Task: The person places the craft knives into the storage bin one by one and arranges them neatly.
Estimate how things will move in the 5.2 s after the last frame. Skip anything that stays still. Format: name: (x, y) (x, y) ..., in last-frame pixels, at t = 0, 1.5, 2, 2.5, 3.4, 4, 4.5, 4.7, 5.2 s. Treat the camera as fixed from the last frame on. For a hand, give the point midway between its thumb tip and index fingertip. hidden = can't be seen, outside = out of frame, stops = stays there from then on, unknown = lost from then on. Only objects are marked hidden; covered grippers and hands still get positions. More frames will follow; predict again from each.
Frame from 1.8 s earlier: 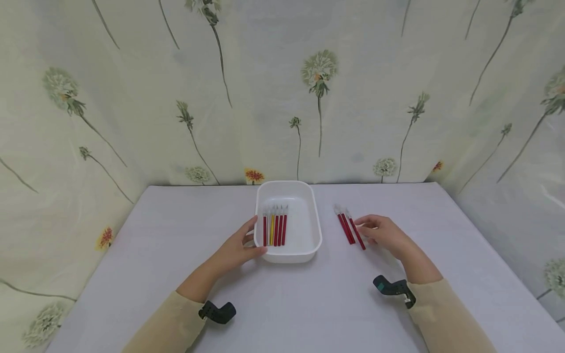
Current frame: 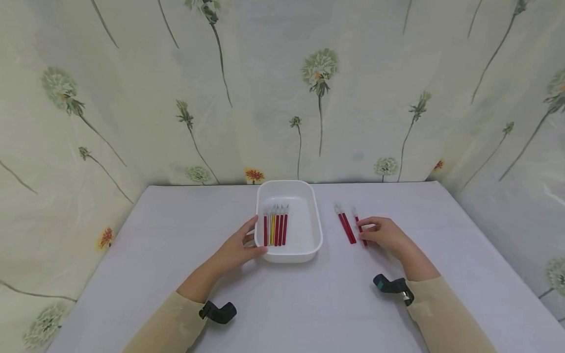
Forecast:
red craft knife with clear cap: (359, 227) (350, 217) (331, 214) (311, 217) (292, 216) (288, 220) (289, 223) stops
right hand: (365, 229) (356, 214) (338, 213) (319, 217) (300, 216) (296, 220) stops

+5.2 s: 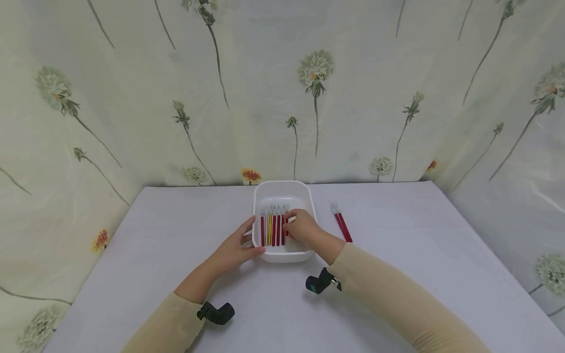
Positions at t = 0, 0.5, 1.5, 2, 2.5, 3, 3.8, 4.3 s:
right hand: (294, 221) (296, 220) (320, 212) (343, 215) (355, 219) (355, 225) (354, 228) (362, 230)

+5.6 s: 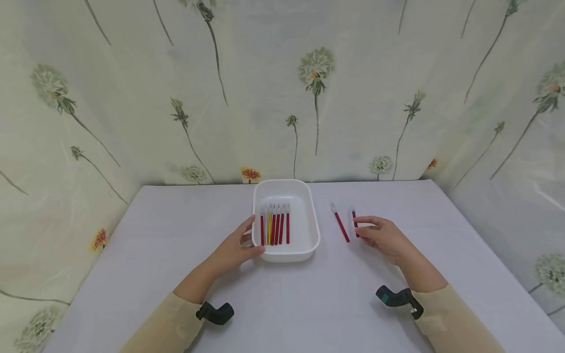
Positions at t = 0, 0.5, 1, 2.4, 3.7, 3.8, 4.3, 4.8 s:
red craft knife with clear cap: (355, 219) (346, 217) (329, 214) (296, 213) (293, 217) (293, 217) (294, 217) (301, 223)
right hand: (362, 222) (355, 219) (338, 217) (306, 214) (301, 216) (301, 216) (303, 217) (312, 211)

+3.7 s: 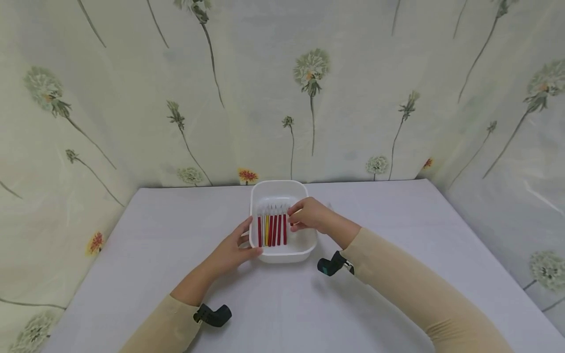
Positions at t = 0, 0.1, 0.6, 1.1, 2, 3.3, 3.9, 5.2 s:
red craft knife with clear cap: (290, 218) (291, 218) (294, 218) (301, 226) stops
right hand: (298, 216) (298, 216) (300, 217) (309, 212) (343, 221) (348, 230) (348, 229) (341, 222)

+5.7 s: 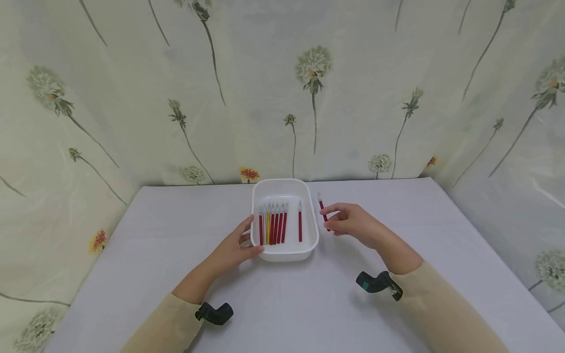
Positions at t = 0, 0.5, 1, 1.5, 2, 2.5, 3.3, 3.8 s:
red craft knife with clear cap: (324, 213) (311, 210) (300, 212) (294, 215) (292, 214) (292, 218) (291, 223) (291, 224)
right hand: (332, 217) (319, 214) (309, 214) (304, 215) (300, 214) (300, 216) (301, 217) (306, 215)

